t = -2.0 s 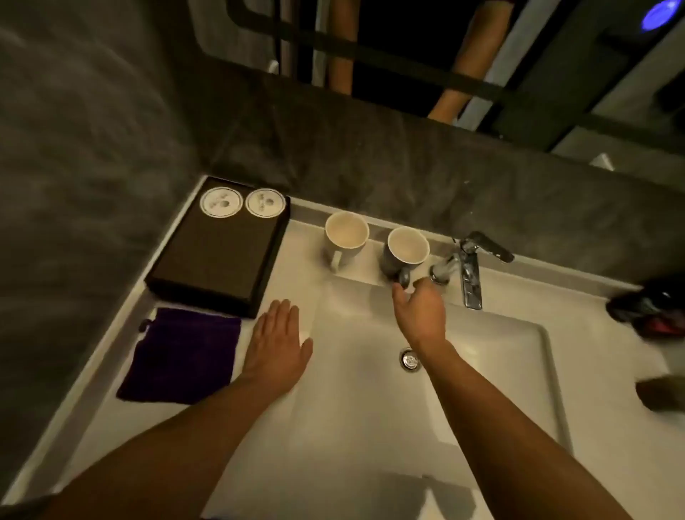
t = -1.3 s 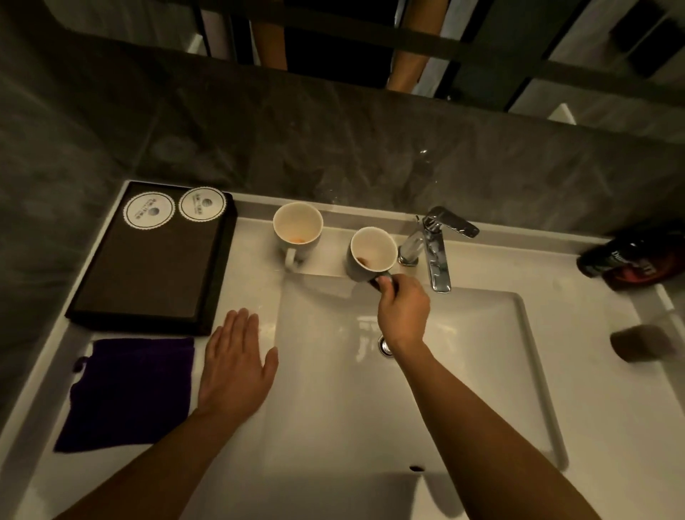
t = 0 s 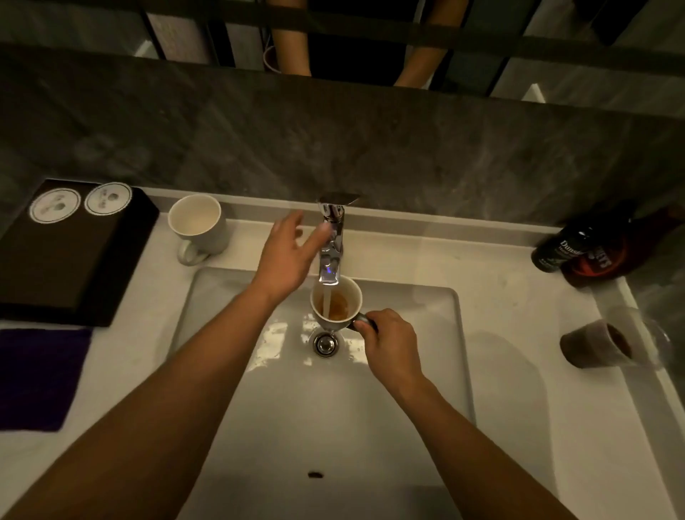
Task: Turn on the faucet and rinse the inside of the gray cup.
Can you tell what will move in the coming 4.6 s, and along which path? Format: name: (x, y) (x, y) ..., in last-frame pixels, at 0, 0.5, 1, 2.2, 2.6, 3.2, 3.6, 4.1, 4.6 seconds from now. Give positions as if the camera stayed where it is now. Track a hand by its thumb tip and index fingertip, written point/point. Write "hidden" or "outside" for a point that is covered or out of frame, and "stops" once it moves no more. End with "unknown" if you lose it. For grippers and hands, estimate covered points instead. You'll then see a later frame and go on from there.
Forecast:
gray cup: (336, 302) (339, 315) (326, 316) (330, 321) (340, 322) (330, 328) (337, 318) (336, 314) (319, 321)
left hand: (326, 225)/(310, 216) (332, 340)/(329, 301) (331, 345)/(323, 288) (318, 307)/(316, 295) (323, 292)/(333, 306) (330, 297)/(336, 310) (329, 298)/(326, 284) (317, 293)/(309, 289) (291, 320)/(293, 306)
right hand: (361, 319)/(361, 327) (369, 325)/(366, 330) (357, 324)/(357, 327) (357, 300)/(344, 320) (361, 300)/(359, 312) (348, 298)/(347, 306) (359, 291)/(345, 314) (352, 315)/(346, 336) (327, 333)/(326, 340)

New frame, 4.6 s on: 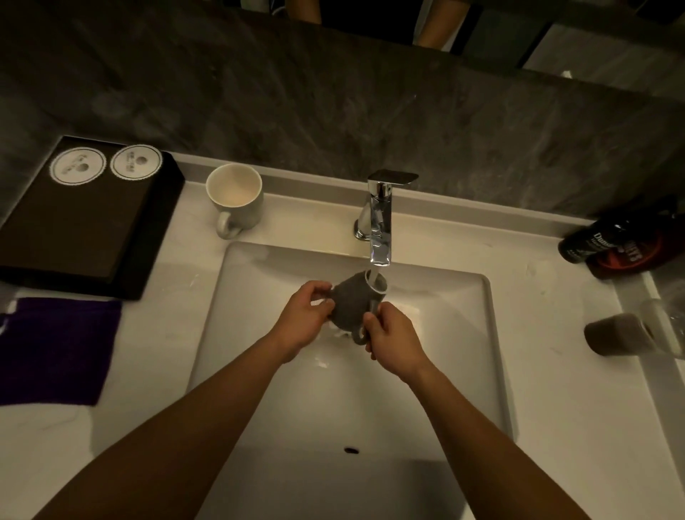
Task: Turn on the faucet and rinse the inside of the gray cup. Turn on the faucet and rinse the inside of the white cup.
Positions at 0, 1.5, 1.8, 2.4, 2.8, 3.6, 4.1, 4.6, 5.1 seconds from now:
gray cup: (355, 302) (305, 210) stops
white cup: (236, 196) (236, 196) (238, 190) (311, 284) (371, 301) (359, 296) (369, 298) (368, 302) (370, 304)
left hand: (330, 299)/(331, 286) (205, 291)/(176, 265) (204, 291)/(177, 265) (305, 310)/(274, 247) (373, 334)/(367, 272) (372, 319)/(353, 275) (373, 297)/(359, 294) (362, 293)/(351, 262) (368, 270)/(369, 285)
right hand: (369, 314)/(366, 321) (212, 223)/(232, 231) (233, 216)/(241, 223) (338, 311)/(337, 312) (399, 321)/(398, 322) (393, 301)/(391, 304) (397, 299)/(392, 292) (399, 285)/(382, 299) (396, 280)/(394, 289)

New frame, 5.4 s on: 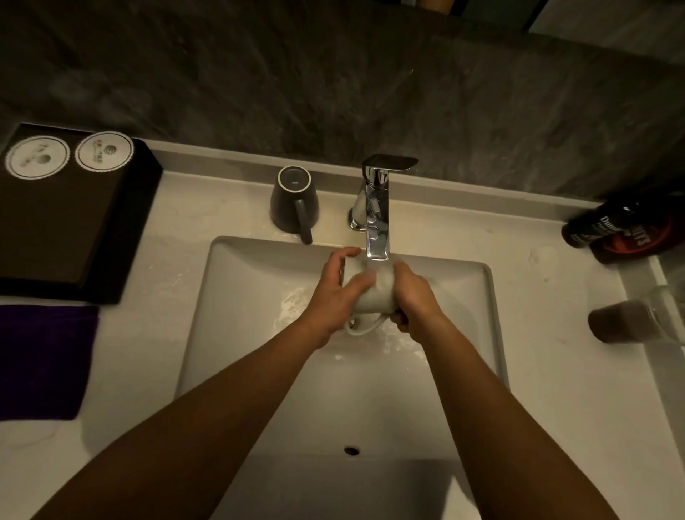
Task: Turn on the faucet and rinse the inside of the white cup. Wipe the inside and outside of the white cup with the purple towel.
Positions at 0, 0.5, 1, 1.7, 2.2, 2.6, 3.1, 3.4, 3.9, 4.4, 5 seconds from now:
white cup: (371, 292) (372, 289) (363, 293) (368, 295) (363, 296) (346, 324) (272, 296) (213, 235) (215, 194) stops
chrome faucet lever: (391, 162) (391, 162) (391, 162) (391, 162) (394, 172) stops
left hand: (372, 272)/(363, 250) (370, 272)/(366, 256) (353, 258)/(367, 274) (346, 261)/(355, 264) (339, 260)/(349, 265) (344, 279)/(350, 295) (245, 263)/(270, 278) (172, 300)/(178, 300) (166, 326)/(148, 294) (165, 326)/(149, 296) (69, 341)/(3, 324)
right hand: (398, 265)/(385, 289) (396, 263)/(385, 284) (398, 267)/(382, 280) (423, 228)/(427, 209) (408, 234)/(414, 189) (382, 323)/(366, 301) (304, 299)/(312, 296) (239, 247)/(250, 256) (227, 204)/(238, 212) (229, 213)/(244, 220) (152, 318)/(180, 266)

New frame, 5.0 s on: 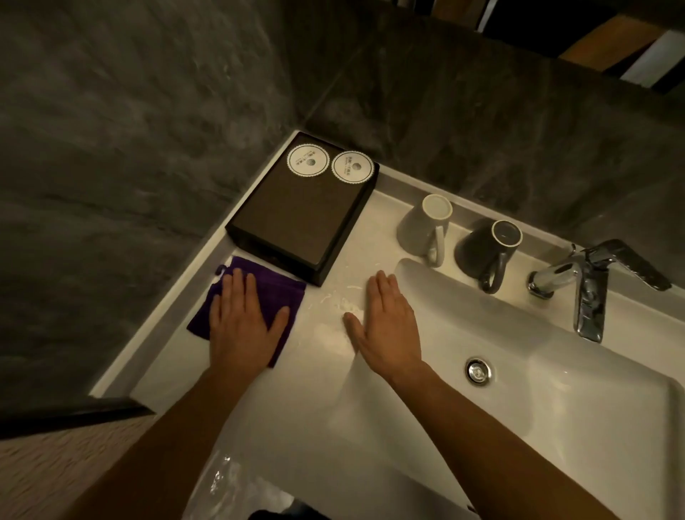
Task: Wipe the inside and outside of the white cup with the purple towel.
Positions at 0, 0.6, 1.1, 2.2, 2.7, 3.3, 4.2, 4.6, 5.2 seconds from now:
white cup: (425, 226) (425, 226) (425, 226) (465, 260) (494, 291) (511, 291) (488, 314) (491, 298) (488, 301)
purple towel: (250, 308) (258, 306) (360, 313) (441, 261) (470, 258) (477, 269) (444, 284) (426, 243) (458, 224)
left hand: (286, 305)/(248, 274) (281, 313)/(269, 288) (348, 290)/(356, 289) (449, 248)/(437, 223) (501, 234)/(491, 235) (503, 250)/(496, 248) (481, 263)/(481, 277) (443, 226)/(436, 216) (489, 237)/(459, 189)
right hand: (346, 310)/(374, 274) (339, 316)/(369, 276) (422, 311)/(422, 297) (486, 258)/(459, 266) (548, 260)/(516, 297) (549, 266)/(532, 302) (527, 276)/(499, 284) (547, 285)/(505, 288) (540, 302)/(498, 292)

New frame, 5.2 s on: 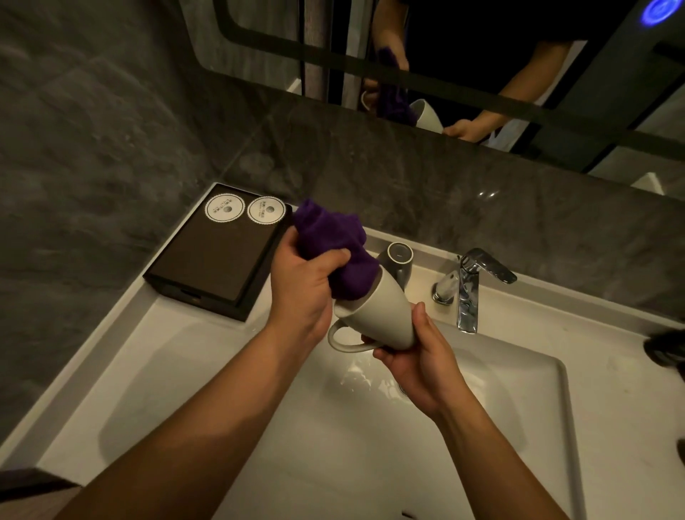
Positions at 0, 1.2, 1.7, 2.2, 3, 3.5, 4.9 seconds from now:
white cup: (377, 310) (381, 311) (378, 310) (305, 326) (298, 383) (307, 373) (278, 364)
purple towel: (336, 249) (366, 286) (373, 304) (299, 319) (283, 374) (268, 363) (230, 369)
left hand: (350, 255)/(327, 221) (377, 320)/(383, 286) (356, 316)/(377, 296) (291, 310)/(304, 309) (301, 402)/(304, 368) (300, 374)/(304, 353) (249, 384)/(259, 357)
right hand: (412, 304)/(387, 302) (387, 323)/(384, 297) (355, 349)/(378, 277) (274, 362)/(303, 294) (277, 427)/(283, 348) (292, 411)/(302, 332) (292, 308)/(270, 329)

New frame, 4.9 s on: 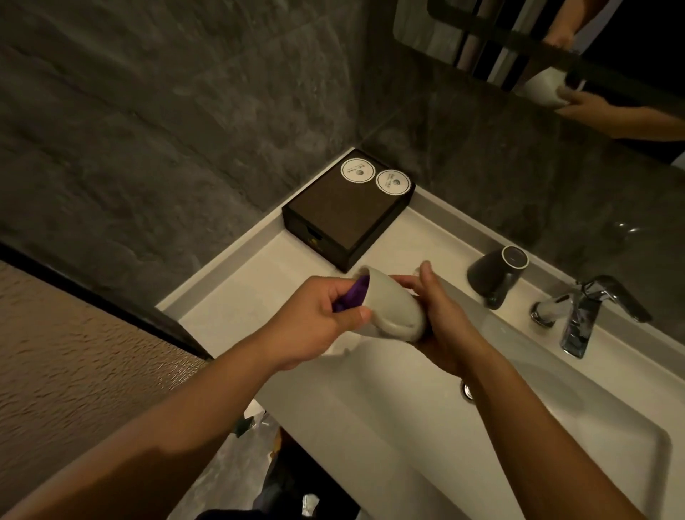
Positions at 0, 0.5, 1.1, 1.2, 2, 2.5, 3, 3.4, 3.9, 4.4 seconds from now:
white cup: (390, 307) (383, 313) (380, 299) (379, 298) (370, 293) (369, 293) (397, 313) (389, 302) (387, 321) (406, 301)
purple towel: (352, 295) (346, 305) (340, 289) (337, 292) (334, 282) (329, 282) (361, 291) (352, 291) (358, 287) (381, 254)
left hand: (365, 312)/(377, 294) (359, 312)/(375, 298) (354, 293)/(363, 283) (353, 298)/(363, 284) (348, 294)/(360, 280) (353, 291)/(362, 279) (374, 314)/(387, 291) (366, 323)/(381, 295) (369, 317)/(385, 297) (394, 294)/(399, 267)
right hand: (418, 263)/(384, 278) (390, 285)/(380, 290) (401, 262)/(381, 277) (395, 265)/(381, 281) (392, 270)/(382, 284) (379, 293)/(388, 269) (404, 282)/(359, 322) (403, 283)/(380, 292) (393, 310)/(377, 299) (402, 281)/(376, 273)

